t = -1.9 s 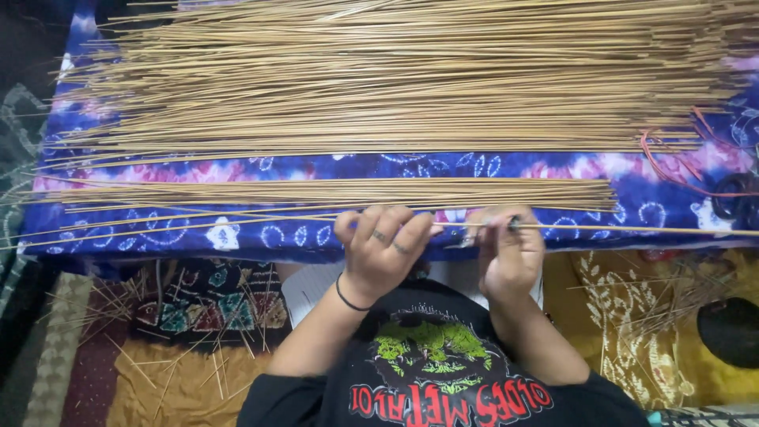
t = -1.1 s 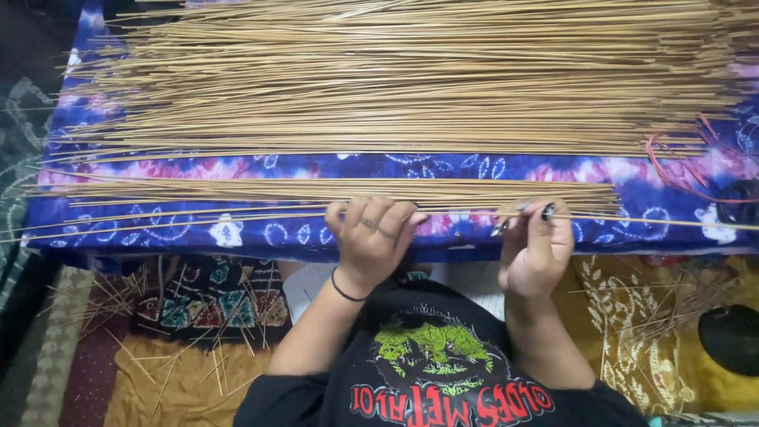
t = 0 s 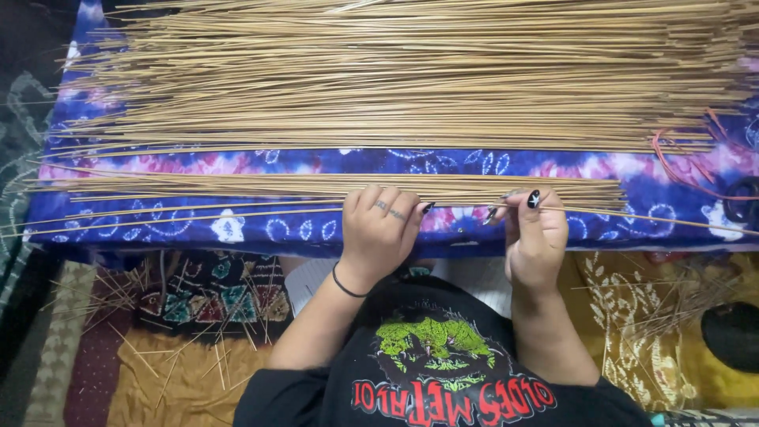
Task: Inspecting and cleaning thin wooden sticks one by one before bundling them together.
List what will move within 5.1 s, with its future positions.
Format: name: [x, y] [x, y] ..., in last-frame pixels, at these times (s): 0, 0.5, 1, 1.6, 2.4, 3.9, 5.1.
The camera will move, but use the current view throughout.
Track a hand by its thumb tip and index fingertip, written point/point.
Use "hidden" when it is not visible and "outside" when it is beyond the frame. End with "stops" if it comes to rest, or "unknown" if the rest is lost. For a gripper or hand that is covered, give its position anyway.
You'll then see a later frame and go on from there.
thin wooden stick: [474, 205] [471, 208] [448, 221] [402, 219] [362, 206] [354, 182] hidden
left hand: [422, 206]/[414, 205] [430, 213]/[422, 205] [440, 224]/[437, 219] [447, 223]/[440, 221] [437, 216]/[446, 212] [430, 205]/[431, 179] [432, 203]/[429, 169]
right hand: [534, 197]/[514, 203] [523, 200]/[510, 205] [468, 217]/[463, 221] [468, 218]/[470, 222] [495, 212]/[487, 216] [611, 194]/[620, 189] [511, 107]/[509, 107]

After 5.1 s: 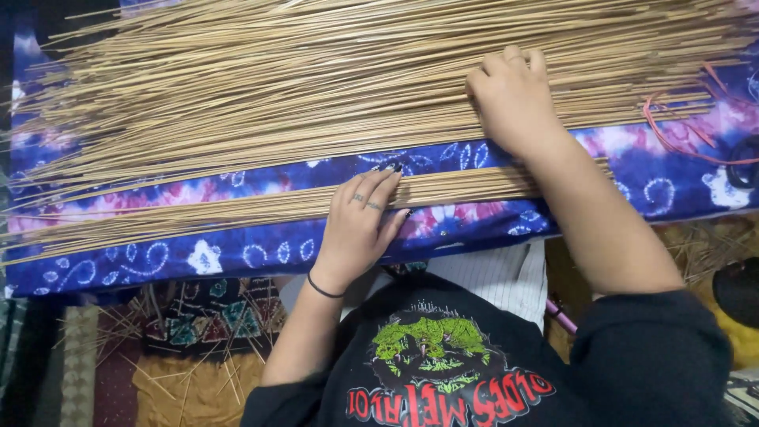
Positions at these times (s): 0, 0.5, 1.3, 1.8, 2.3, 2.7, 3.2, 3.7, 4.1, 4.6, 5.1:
thin wooden stick: hidden [350, 107] [267, 282] [251, 292] [265, 273] [283, 276] [305, 264] [372, 250] [397, 249] [444, 240] [486, 225]
left hand: [406, 211]/[397, 176] [403, 210]/[395, 182] [412, 267]/[406, 256] [385, 267]/[380, 256] [403, 257]/[400, 248] [408, 253]/[410, 250] [408, 253]/[403, 245] [406, 254]/[403, 247] [411, 254]/[407, 248] [406, 250]/[399, 244] [394, 243]/[385, 242]
right hand: [482, 92]/[481, 92] [510, 76]/[512, 74] [441, 259]/[436, 254] [460, 245]/[456, 238] [512, 216]/[478, 223] [514, 223]/[484, 233] [506, 217]/[482, 227] [517, 222]/[495, 232] [472, 235]/[455, 244] [513, 225]/[495, 236] [532, 216]/[510, 221]

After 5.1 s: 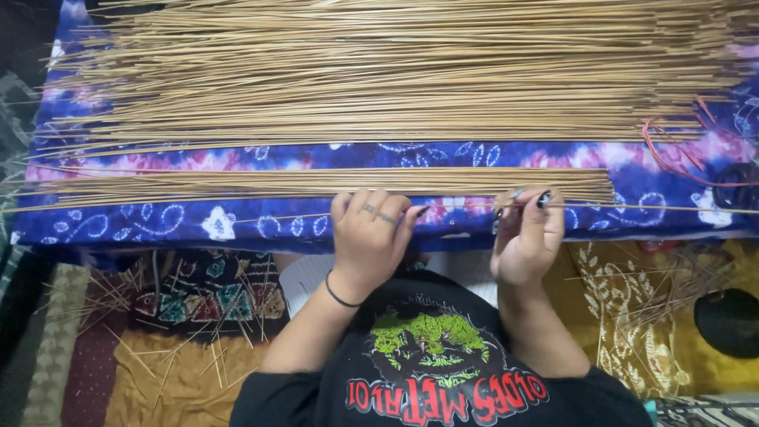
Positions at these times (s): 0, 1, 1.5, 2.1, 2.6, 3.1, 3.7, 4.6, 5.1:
thin wooden stick: [504, 202] [519, 206] [536, 210] [488, 214] [445, 219] [381, 215] [351, 195] [342, 170] [342, 169]
left hand: [417, 210]/[408, 210] [403, 210]/[402, 202] [427, 218]/[422, 210] [414, 215]/[407, 207] [433, 222]/[433, 216] [418, 218]/[413, 209] [413, 200]/[415, 198] [463, 171]/[469, 171] [466, 186]/[468, 173]
right hand: [547, 198]/[524, 203] [497, 197]/[480, 205] [483, 202]/[470, 214] [542, 200]/[517, 212] [482, 208]/[462, 218] [519, 207]/[500, 214] [548, 196]/[535, 198] [572, 169]/[611, 162] [565, 171]/[597, 157]

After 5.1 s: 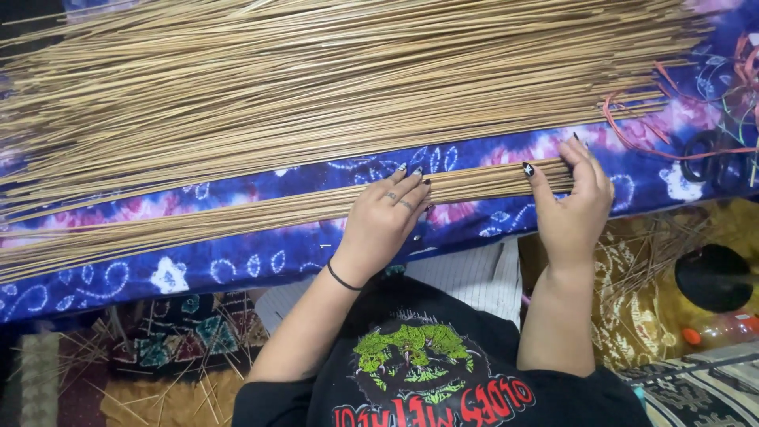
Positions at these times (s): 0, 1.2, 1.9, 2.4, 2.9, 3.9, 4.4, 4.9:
thin wooden stick: hidden [316, 71] [314, 222] [219, 261] [223, 256] [278, 250] [372, 224] [448, 223]
left hand: [427, 200]/[427, 187] [387, 210]/[378, 193] [367, 210]/[362, 199] [369, 239]/[362, 239] [373, 240]/[371, 239] [386, 247]/[388, 241] [359, 235]/[358, 228] [362, 237]/[361, 235]
right hand: [529, 170]/[560, 151] [431, 58]/[419, 60] [383, 192]/[381, 191] [431, 233]/[424, 231] [416, 236]/[409, 233] [453, 219]/[432, 234] [485, 212]/[467, 221] [464, 214]/[450, 221]

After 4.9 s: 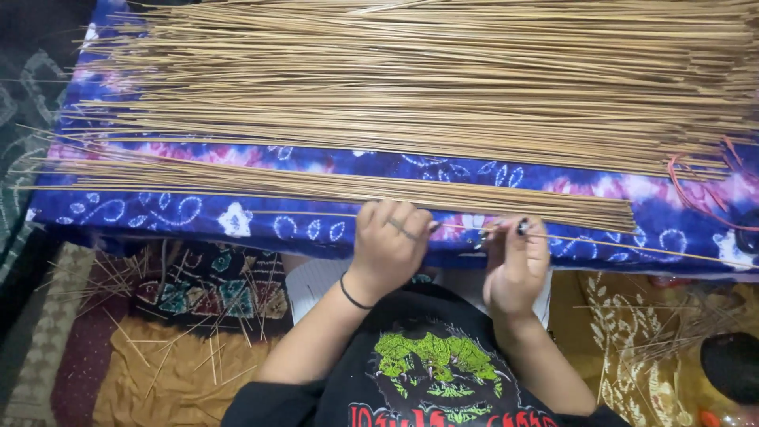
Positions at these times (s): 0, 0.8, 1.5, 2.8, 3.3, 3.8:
thin wooden stick: [504, 232] [467, 215] [441, 226] [351, 184] [368, 183] hidden
left hand: [429, 223]/[426, 222] [396, 211]/[366, 214] [424, 226]/[420, 224] [465, 183]/[463, 190] [453, 206]/[457, 195] [453, 212]/[454, 189]
right hand: [524, 225]/[508, 230] [550, 216]/[532, 220] [511, 226]/[500, 228] [621, 206]/[628, 213] [634, 205]/[642, 207] [516, 100]/[514, 96]

